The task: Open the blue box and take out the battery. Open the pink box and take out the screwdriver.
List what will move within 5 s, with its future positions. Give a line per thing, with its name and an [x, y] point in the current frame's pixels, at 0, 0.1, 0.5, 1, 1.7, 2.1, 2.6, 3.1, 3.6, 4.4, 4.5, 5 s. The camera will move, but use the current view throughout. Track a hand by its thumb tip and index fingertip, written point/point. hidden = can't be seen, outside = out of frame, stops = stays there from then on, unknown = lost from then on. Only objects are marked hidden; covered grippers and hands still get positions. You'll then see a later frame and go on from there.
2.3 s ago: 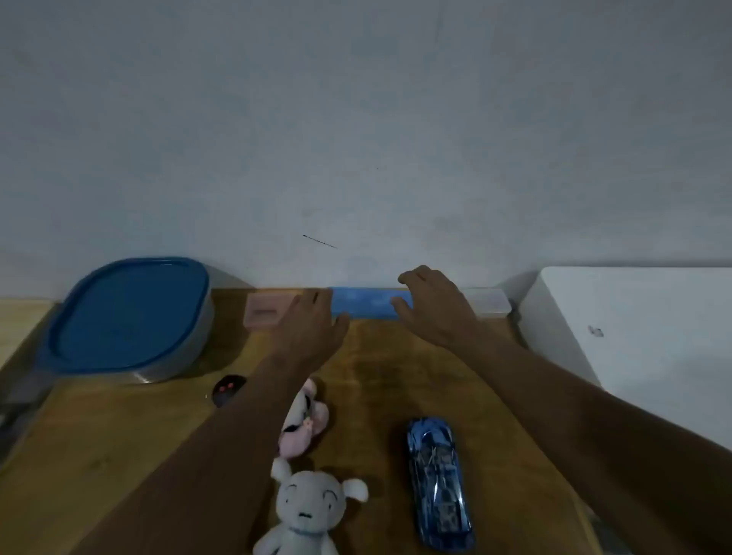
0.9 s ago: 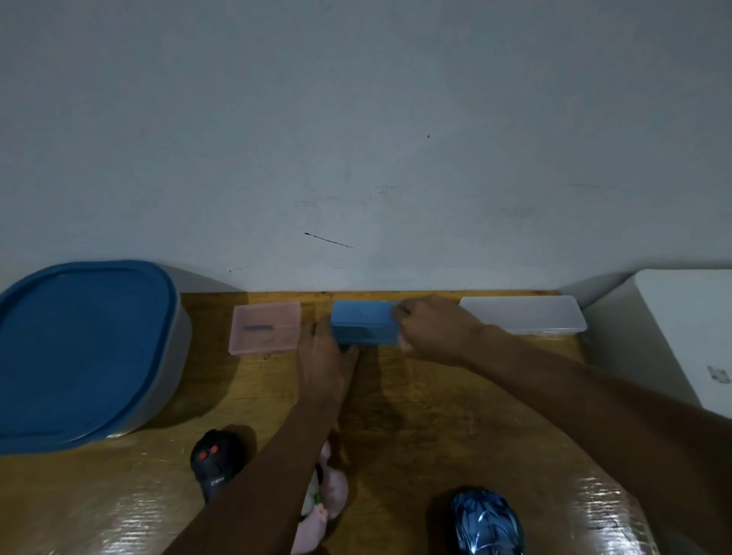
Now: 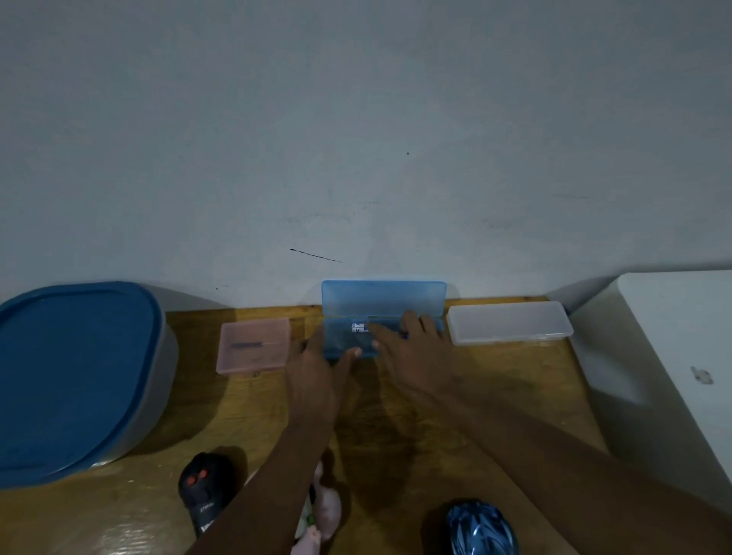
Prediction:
three blue and white batteries: [366, 330] [366, 329] [373, 331] [385, 331] [404, 331] [400, 348] [395, 370] [391, 391] stops
left hand: [355, 346]/[330, 324] [356, 345]/[331, 323] [354, 344]/[332, 323] [355, 346]/[332, 325] [357, 346]/[335, 327] [358, 344]/[336, 326] [357, 345]/[336, 326] [359, 346]/[342, 330] [349, 348]/[328, 323] [311, 365]/[296, 340] [275, 381]/[263, 359] [239, 384]/[233, 354]
right hand: [378, 342]/[374, 323] [377, 343]/[374, 324] [376, 343]/[385, 332] [382, 347]/[391, 343] [384, 315]/[404, 332] [356, 416]/[367, 408] [356, 418]/[363, 405] [440, 292]/[450, 277] [449, 365]/[442, 345] [421, 363]/[409, 338] [386, 375]/[378, 355] [271, 371]/[275, 335]

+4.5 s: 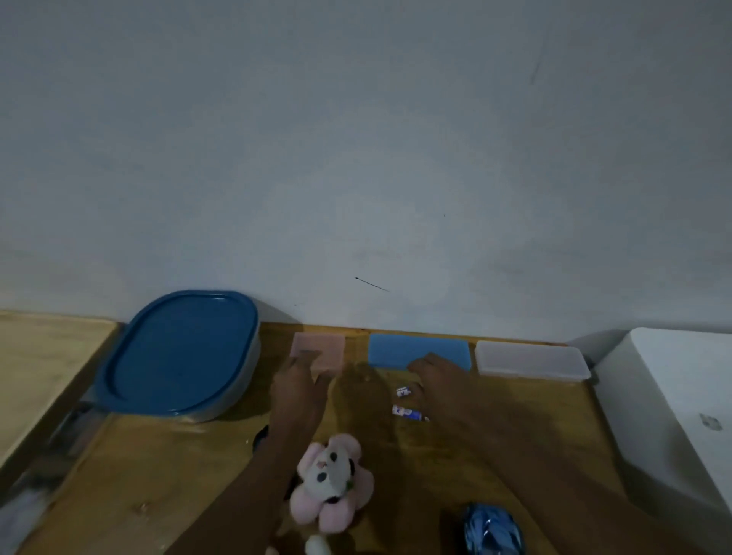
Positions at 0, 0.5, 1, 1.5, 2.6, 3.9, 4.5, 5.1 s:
pink plastic box: [318, 351] [313, 349] [309, 352] [309, 351] [314, 341] [315, 333] [313, 340] [313, 340]
small black screwdriver: [310, 353] [310, 353] [310, 353] [310, 353] [310, 353] [306, 348] [356, 357] [526, 534]
left hand: [329, 368]/[322, 352] [299, 375]/[297, 353] [291, 368]/[297, 347] [291, 366]/[296, 347] [294, 362]/[299, 345] [284, 357]/[295, 344] [304, 403]/[300, 366] outside/[445, 515]
right hand: [412, 378]/[407, 364] [324, 367]/[329, 342] [315, 383]/[330, 357] [324, 370]/[334, 361] [335, 312]/[336, 320] [308, 344]/[311, 339] [359, 360]/[358, 351] outside/[544, 545]

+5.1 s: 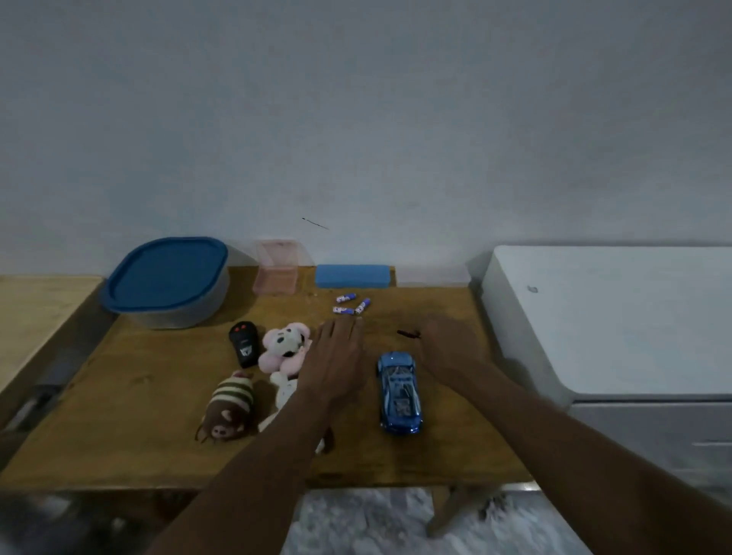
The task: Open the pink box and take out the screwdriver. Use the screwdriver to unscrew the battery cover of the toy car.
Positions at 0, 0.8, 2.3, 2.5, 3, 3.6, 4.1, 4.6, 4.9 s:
small black screwdriver: [409, 334] [467, 371] [416, 289] [414, 290] [416, 269] [412, 263] stops
blue toy car: [399, 392] [393, 375] [386, 350] [385, 347] [395, 325] stops
black battery cover: hidden hidden [386, 341] [383, 338] [393, 318] [396, 317] stops
left hand: [365, 350]/[358, 319] [431, 392]/[387, 351] [385, 335]/[384, 309] [382, 341]/[385, 308] [393, 324]/[381, 283] [392, 335]/[385, 279] [394, 329]/[385, 275] stops
right hand: [414, 334]/[415, 330] [475, 371]/[471, 373] [415, 293]/[412, 269] [411, 293]/[412, 270] [414, 273]/[416, 254] [411, 265]/[413, 245] [407, 263]/[408, 243] stops

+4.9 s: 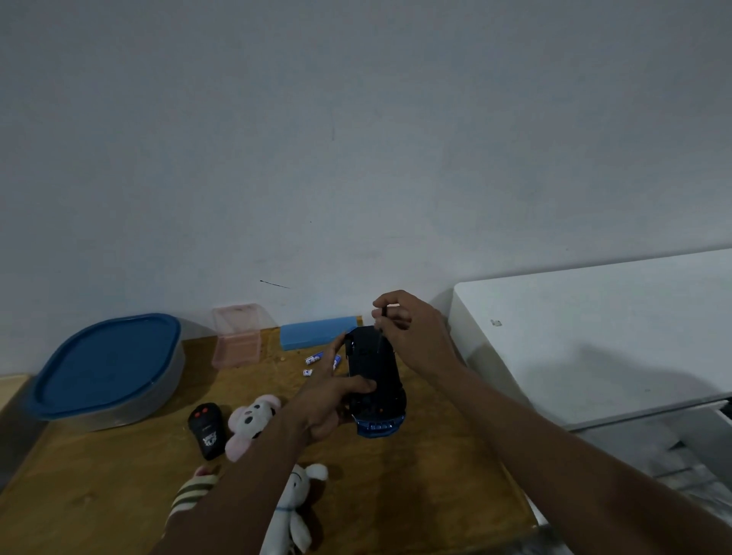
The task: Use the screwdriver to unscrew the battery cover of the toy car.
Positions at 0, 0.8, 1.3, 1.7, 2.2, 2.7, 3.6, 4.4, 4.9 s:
small black screwdriver: [383, 318] [381, 322] [374, 322] [368, 321] [368, 323] [378, 332] [487, 466] [492, 488] [492, 488]
blue toy car: [374, 381] [373, 385] [371, 388] [372, 392] [373, 393] [373, 398] [433, 479] [414, 460] [374, 414]
black battery cover: [374, 373] [373, 378] [370, 381] [370, 386] [371, 387] [372, 391] [439, 473] [420, 454] [373, 410]
left hand: [376, 393]/[358, 335] [373, 398]/[357, 338] [370, 401]/[353, 341] [371, 405]/[356, 344] [372, 406]/[358, 345] [373, 410]/[357, 350] [439, 494]/[411, 433] [418, 479]/[392, 416] [381, 450]/[356, 369]
right hand: [379, 316]/[376, 305] [381, 319]/[367, 303] [378, 318]/[362, 304] [366, 321]/[360, 308] [365, 324]/[359, 311] [381, 326]/[372, 307] [483, 477]/[486, 471] [451, 421]/[453, 414] [373, 389]/[359, 376]

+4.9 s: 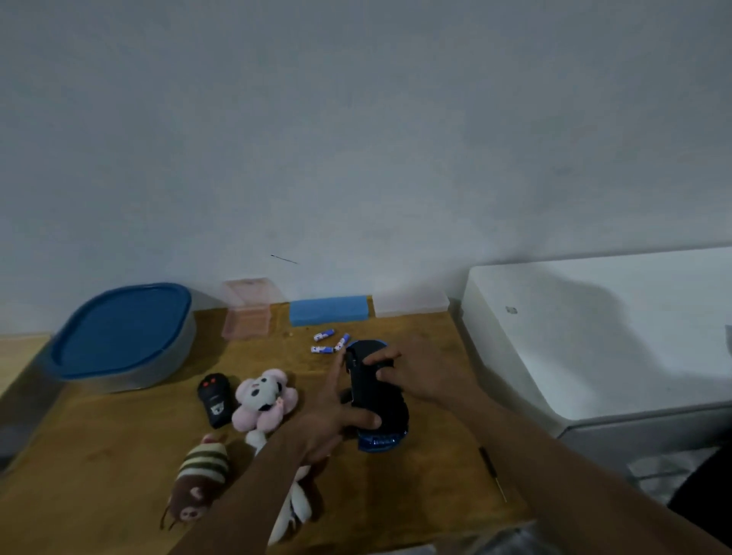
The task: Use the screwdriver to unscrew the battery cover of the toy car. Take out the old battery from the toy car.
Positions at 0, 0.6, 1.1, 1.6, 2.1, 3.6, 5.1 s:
blue toy car: [376, 395] [368, 396] [379, 407] [392, 410] [393, 429] [392, 406] [380, 388]
black battery cover: [375, 391] [365, 391] [376, 399] [401, 391] [452, 439] [455, 479] [455, 479]
dark purple battery: hidden hidden hidden hidden [390, 414] [388, 389] [389, 361]
dark purple battery: hidden hidden hidden hidden [392, 425] [391, 400] [379, 380]
dark purple battery: hidden hidden hidden [392, 415] [393, 435] [392, 409] [380, 389]
left hand: [381, 430]/[361, 349] [367, 429]/[360, 351] [377, 444]/[365, 356] [389, 449]/[379, 363] [391, 470]/[375, 386] [400, 446]/[378, 360] [391, 428]/[363, 341]
right hand: [377, 370]/[363, 356] [368, 375]/[361, 356] [381, 378]/[365, 364] [409, 367]/[390, 367] [458, 411]/[440, 416] [405, 395]/[406, 383] [389, 355]/[396, 352]

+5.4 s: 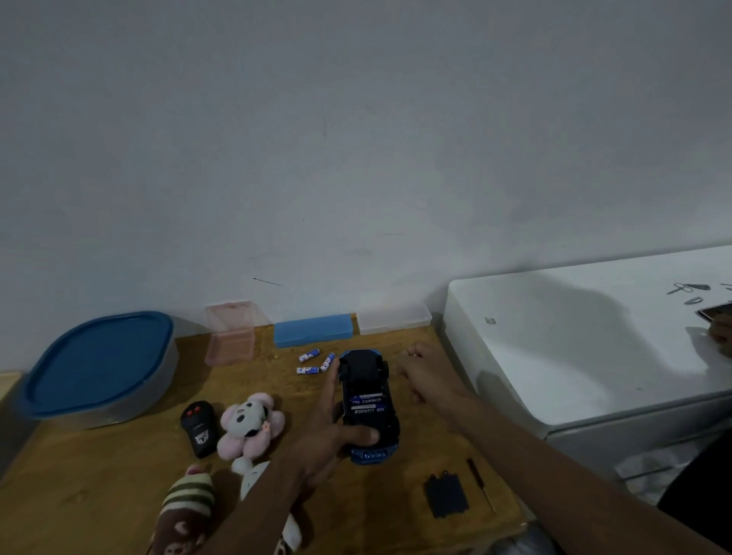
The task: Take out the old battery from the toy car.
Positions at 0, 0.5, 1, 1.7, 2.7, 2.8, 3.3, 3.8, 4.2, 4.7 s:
blue toy car: [368, 406] [380, 430] [376, 426] [368, 407] [353, 413] [354, 413] [362, 438] [390, 482] stops
dark purple battery: [367, 398] [377, 421] [381, 416] hidden hidden hidden hidden hidden hidden hidden
dark purple battery: [368, 409] [380, 430] [373, 429] [368, 410] [349, 410] [350, 410] [403, 408] [452, 441] stops
left hand: [377, 446]/[349, 361] [381, 469]/[375, 376] [379, 465]/[363, 375] [386, 447]/[345, 364] [369, 449]/[328, 367] [371, 450]/[329, 367] [377, 480]/[339, 395] [410, 513]/[363, 440] [402, 505]/[385, 463] [376, 470]/[369, 463]
right hand: [401, 360]/[401, 366] [379, 412]/[362, 409] [371, 395]/[375, 387] [386, 372]/[385, 382] [354, 398]/[364, 393] [350, 398]/[360, 389] [381, 383]/[388, 394] [421, 412]/[427, 424] [434, 431]/[439, 434] [424, 413]/[435, 421]

